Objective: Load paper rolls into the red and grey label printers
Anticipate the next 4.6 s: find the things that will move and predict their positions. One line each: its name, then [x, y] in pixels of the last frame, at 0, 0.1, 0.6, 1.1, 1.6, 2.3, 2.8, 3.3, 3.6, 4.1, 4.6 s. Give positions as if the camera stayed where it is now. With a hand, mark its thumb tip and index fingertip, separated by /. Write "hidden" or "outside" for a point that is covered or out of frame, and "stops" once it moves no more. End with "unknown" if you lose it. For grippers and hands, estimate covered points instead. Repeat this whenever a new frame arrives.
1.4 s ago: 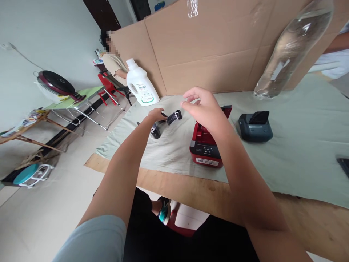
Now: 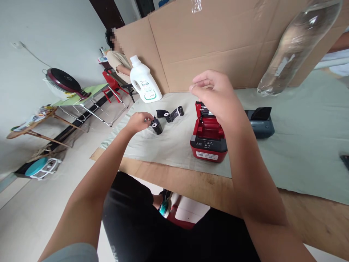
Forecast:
red label printer: [208, 140] [208, 140] [208, 140] [208, 140] [208, 140] [208, 140] [208, 140] [208, 140] [211, 133] [209, 138] [208, 140]
wide black paper roll: [157, 127] [157, 127] [156, 128] [142, 125] [151, 148] [200, 128] [202, 132] [204, 136] [204, 136] hidden hidden
left hand: [153, 121]/[153, 120] [152, 128]/[155, 125] [158, 129]/[155, 124] [150, 129]/[143, 128] [151, 154]/[150, 155] [196, 147]/[201, 146] [204, 152]/[211, 147] [200, 152]/[211, 150] [199, 152]/[209, 150] [195, 152]/[205, 151] [195, 145]/[195, 126]
right hand: [190, 86]/[191, 84] [189, 88]/[190, 85] [167, 114]/[167, 110] [167, 126]/[167, 129] [155, 149]/[158, 147] [207, 130]/[209, 130] [213, 134]/[212, 136] [213, 108]/[214, 113] [221, 104]/[220, 109] [211, 133]/[214, 131] [226, 138]/[215, 135]

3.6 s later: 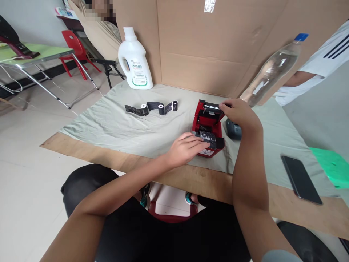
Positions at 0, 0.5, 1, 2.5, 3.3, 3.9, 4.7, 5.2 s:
red label printer: [208, 131] [207, 135] [206, 136] [205, 103] stops
grey label printer: [233, 130] [233, 130] [233, 130] [236, 127] [206, 140] [206, 139] [207, 137] [207, 134]
left hand: [201, 147]/[210, 146] [201, 146]/[211, 145] [195, 140]/[197, 122] [193, 117]/[189, 105] [190, 141]/[199, 132] [191, 139]/[198, 133] [201, 141]/[205, 136] [202, 142]/[204, 136]
right hand: [220, 106]/[218, 111] [209, 130]/[211, 129] [223, 137]/[212, 134] [228, 136]/[250, 124] [196, 146]/[219, 137] [195, 145]/[218, 135] [220, 118]/[214, 115] [218, 125]/[209, 124]

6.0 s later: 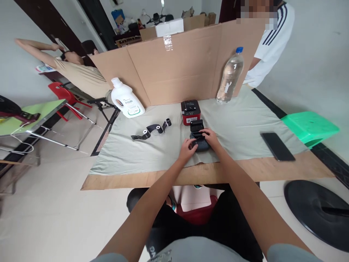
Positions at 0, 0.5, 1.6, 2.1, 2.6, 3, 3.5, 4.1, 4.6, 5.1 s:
black paper roll: hidden hidden [196, 131] [195, 128] [199, 129] [189, 137] stops
left hand: [196, 145]/[196, 140] [195, 144]/[196, 140] [195, 145]/[195, 138] [194, 145]/[194, 138] [186, 139]/[188, 136] [182, 139]/[186, 143] [187, 141]/[186, 136] [190, 145]/[185, 138] [187, 145]/[183, 139] [191, 145]/[185, 141]
right hand: [202, 134]/[198, 133] [198, 137]/[197, 134] [200, 136]/[198, 132] [200, 135]/[197, 130] [200, 134]/[201, 130] [190, 141]/[189, 135] [188, 141]/[189, 136] [190, 139]/[189, 135] stops

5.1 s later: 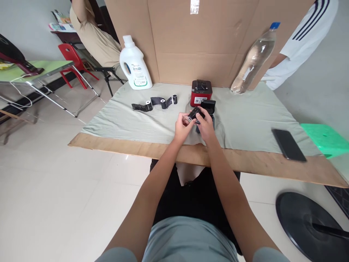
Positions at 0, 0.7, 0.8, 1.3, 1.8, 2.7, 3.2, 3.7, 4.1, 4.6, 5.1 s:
black paper roll: [193, 114] [194, 120] [193, 119] [193, 118] [192, 122] [183, 99] [172, 99] [178, 103] stops
black paper roll: [148, 106] [148, 106] [148, 106] [148, 106] [148, 106] [148, 106] [148, 106] [150, 105] [205, 105] [206, 115] [206, 120]
left hand: [197, 119]/[190, 116] [196, 126]/[191, 108] [196, 125]/[190, 109] [197, 124]/[191, 111] [193, 126]/[194, 116] [193, 126]/[185, 110] [194, 127]/[188, 115] unknown
right hand: [197, 113]/[196, 107] [197, 114]/[195, 115] [196, 116]/[196, 115] [203, 117]/[202, 115] [198, 118]/[196, 118] [180, 102]/[179, 95] [167, 99]/[167, 94] [150, 108]/[148, 105] [205, 109]/[201, 101] [213, 117]/[206, 114] [207, 118]/[207, 119]

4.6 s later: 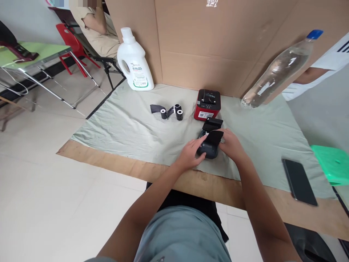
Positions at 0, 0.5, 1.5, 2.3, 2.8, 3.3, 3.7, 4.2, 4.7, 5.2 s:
red label printer: [207, 105] [207, 105] [207, 105] [207, 105] [207, 105] [207, 105] [208, 106] [211, 117] [209, 125] [209, 126]
grey label printer: [209, 144] [209, 144] [208, 145] [217, 138] [222, 135] [238, 124] stops
left hand: [205, 153]/[207, 136] [201, 152]/[207, 140] [202, 151]/[199, 135] [194, 148]/[189, 131] [199, 165]/[203, 155] [200, 169]/[204, 158] [202, 116]/[199, 107] [201, 133]/[200, 113] [195, 138]/[198, 125] [197, 139]/[199, 124]
right hand: [218, 140]/[210, 135] [210, 137]/[210, 138] [211, 138]/[210, 131] unknown

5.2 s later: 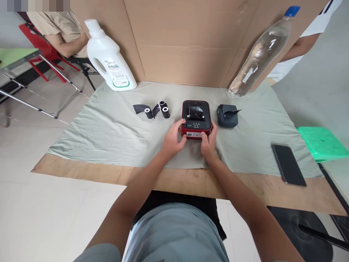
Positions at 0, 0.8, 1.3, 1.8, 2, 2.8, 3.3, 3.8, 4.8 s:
wide black paper roll: hidden [196, 113] [196, 116] [176, 111] [166, 108] [129, 121] [125, 125] [126, 125] [129, 125]
left hand: [185, 135]/[184, 120] [185, 122]/[185, 114] [194, 114]/[196, 111] unknown

